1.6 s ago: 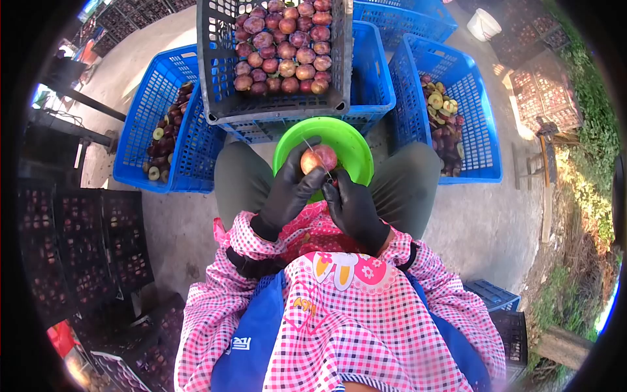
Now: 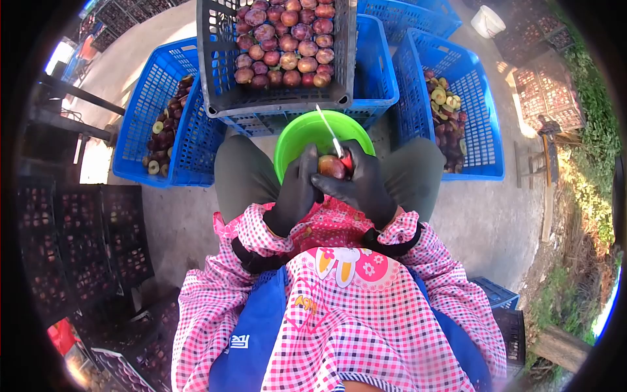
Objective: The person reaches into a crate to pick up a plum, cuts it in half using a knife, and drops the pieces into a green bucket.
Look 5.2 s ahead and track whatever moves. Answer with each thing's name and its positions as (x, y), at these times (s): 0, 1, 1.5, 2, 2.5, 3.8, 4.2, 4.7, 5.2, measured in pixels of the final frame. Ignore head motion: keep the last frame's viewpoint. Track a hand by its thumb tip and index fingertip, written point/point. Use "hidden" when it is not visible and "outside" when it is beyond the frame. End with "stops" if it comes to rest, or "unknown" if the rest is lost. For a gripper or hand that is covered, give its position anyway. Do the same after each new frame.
curved knife with red handle: (337, 144) (468, 98) (470, 105) (375, 76) (301, 152) (338, 151) (321, 167) (316, 174) (317, 172)
red-yellow plum: (331, 167) (191, 128) hidden hidden hidden hidden hidden hidden hidden
purple-red plum: (265, 32) (265, 32) (266, 25) (282, 41) (286, 162) (307, 162) (304, 160) (300, 159) (312, 160)
left hand: (307, 152)/(327, 159) (177, 123)/(191, 118) (268, 31)/(257, 20) (273, 43)/(293, 46) (264, 145)/(312, 156) (289, 154)/(312, 143) (285, 151)/(305, 134) (284, 151)/(294, 129) (291, 153)/(319, 142)
right hand: (314, 185)/(330, 152) (449, 122)/(444, 107) (458, 109)/(460, 109) (375, 89)/(365, 87) (306, 173)/(312, 169) (335, 167)/(331, 160) (321, 187)/(330, 186) (316, 192)/(324, 189) (317, 189)/(322, 172)

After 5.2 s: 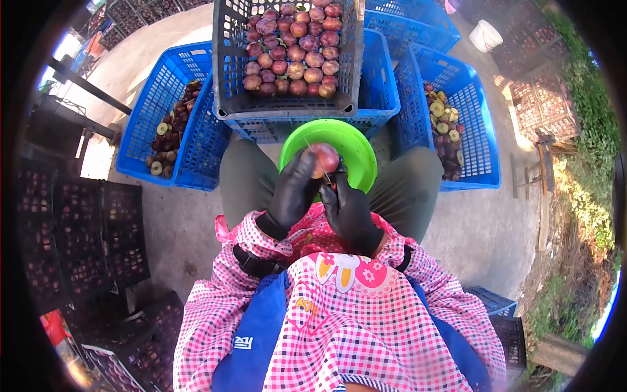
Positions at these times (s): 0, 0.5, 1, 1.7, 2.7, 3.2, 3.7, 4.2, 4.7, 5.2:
curved knife with red handle: (324, 173) (327, 167) (328, 169) (345, 147) (326, 183) (320, 201) (445, 100) (456, 120) (397, 85) (326, 145)
purple-red plum: (321, 160) (322, 161) (323, 158) (332, 169) (337, 195) (333, 210) (223, 133) hidden hidden hidden
red plum: (298, 28) (298, 28) (298, 28) (298, 28) (298, 28) (298, 28) (298, 28) (301, 28) (319, 59) (319, 152)
left hand: (301, 153)/(327, 145) (324, 163)/(325, 143) (314, 156)/(329, 143) (312, 160)/(334, 161) (336, 170)/(354, 178) (340, 186)/(348, 196) (221, 127)/(226, 121) (308, 34)/(293, 21) (321, 54)/(318, 46) (299, 136)/(327, 144)
right hand: (323, 190)/(328, 174) (323, 194)/(326, 179) (328, 189)/(331, 178) (323, 177)/(343, 157) (333, 206)/(344, 175) (333, 206)/(331, 186) (439, 124)/(427, 120) (449, 127)/(454, 128) (395, 99)/(387, 96) (328, 161)/(338, 161)

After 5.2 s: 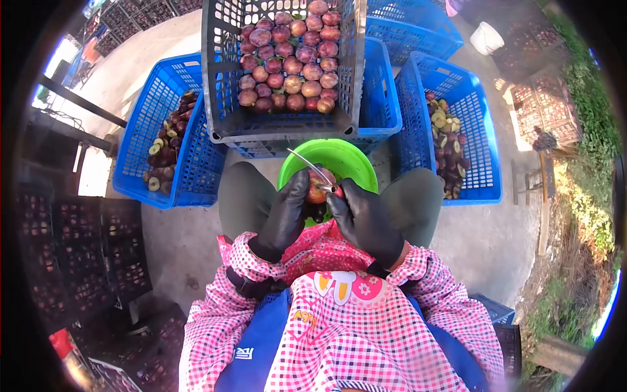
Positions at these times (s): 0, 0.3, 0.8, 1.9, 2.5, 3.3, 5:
curved knife with red handle: (325, 181) (330, 184) (357, 179) (330, 197) (333, 188) (344, 176) (490, 128)
red plum: (318, 185) (322, 192) (321, 171) (325, 185) (329, 179) (336, 197) hidden
left hand: (297, 172)/(326, 176) (300, 178)/(328, 179) (308, 172)/(316, 154) (309, 178)/(324, 174) (328, 187)/(321, 163) (314, 187)/(331, 188) (245, 57)/(234, 51)
right hand: (328, 199)/(338, 197) (331, 204)/(341, 199) (357, 198)/(342, 214) (329, 209)/(335, 199) (332, 210)/(335, 199) (322, 206)/(338, 183) (478, 126)/(478, 124)

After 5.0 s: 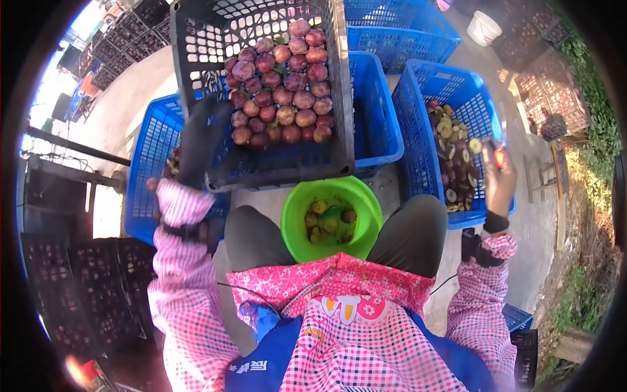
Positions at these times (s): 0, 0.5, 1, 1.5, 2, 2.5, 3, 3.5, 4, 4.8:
curved knife with red handle: (498, 149) (471, 149) (360, 199) (328, 250) (350, 265) (357, 225) (329, 252) (327, 247) (334, 250) (332, 256)
purple-red plum: (295, 81) (297, 80) (321, 222) (315, 259) (315, 268) (317, 240) (315, 242) (320, 243) (327, 249) (322, 245)
left hand: (223, 107)/(213, 99) (306, 87)/(297, 74) (311, 230)/(316, 194) (301, 256)/(319, 237) (306, 242)/(331, 245) (306, 241)/(322, 225) (303, 244)/(315, 219) (310, 240)/(322, 218) (303, 241)/(335, 225) (299, 243)/(323, 222)
right hand: (485, 148)/(485, 144) (460, 161)/(460, 152) (364, 208)/(347, 210) (332, 268)/(341, 260) (355, 285)/(345, 289) (350, 246)/(350, 237) (335, 269)/(336, 262) (332, 265)/(334, 255) (336, 266)/(335, 249) (331, 267)/(335, 253)

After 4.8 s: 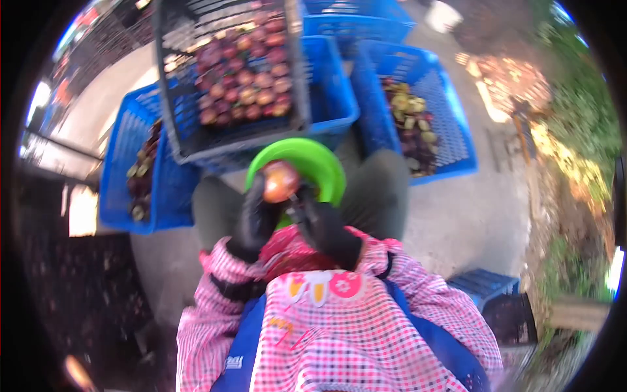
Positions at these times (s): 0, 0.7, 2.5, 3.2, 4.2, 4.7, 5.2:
curved knife with red handle: (292, 199) (295, 193) (428, 100) (461, 120) (286, 179) (284, 184) (279, 199)
purple-red plum: (279, 181) (283, 175) (155, 175) hidden hidden hidden hidden
pink-orange plum: (264, 80) (264, 80) (264, 80) (263, 77) (271, 187) (274, 190) (270, 171)
left hand: (258, 180)/(280, 166) (282, 186)/(279, 163) (153, 173)/(153, 164) (260, 93)/(252, 90) (251, 182)/(278, 170) (264, 186)/(277, 177) (252, 174)/(266, 156)
right hand: (291, 209)/(295, 196) (293, 206)/(295, 200) (406, 120)/(398, 112) (451, 125)/(445, 120) (289, 197)/(299, 192) (291, 199)/(303, 194) (292, 194)/(286, 210)

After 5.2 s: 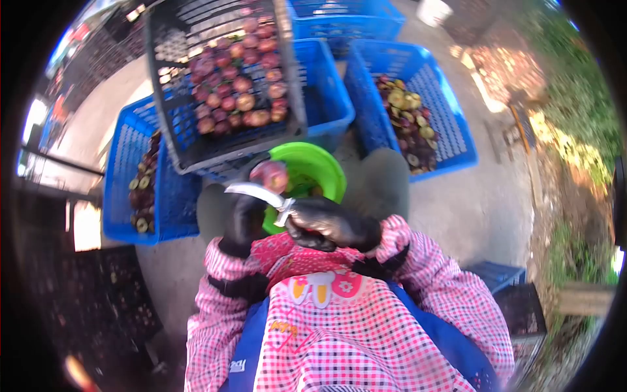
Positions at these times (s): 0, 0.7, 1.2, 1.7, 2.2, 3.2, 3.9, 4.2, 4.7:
curved knife with red handle: (279, 205) (283, 196) (282, 196) (286, 202) (283, 192) (298, 168) (310, 152) (283, 190) (379, 95)
pink-orange plum: (269, 177) (264, 186) (270, 189) (272, 187) (274, 186) (291, 190) (278, 188) (287, 215) (202, 200)
left hand: (252, 182)/(265, 163) (264, 190)/(267, 169) (270, 192)/(276, 174) (260, 186)/(273, 170) (276, 192)/(269, 171) (267, 184)/(285, 177) (264, 173)/(296, 169) (281, 199)/(292, 189) (196, 181)/(198, 164)
right hand: (292, 199)/(287, 216) (285, 212)/(294, 206) (284, 215)/(286, 201) (286, 215)/(286, 200) (285, 211)/(288, 210) (275, 205)/(291, 176) (293, 176)/(292, 171) (285, 205)/(280, 187) (363, 128)/(364, 116)

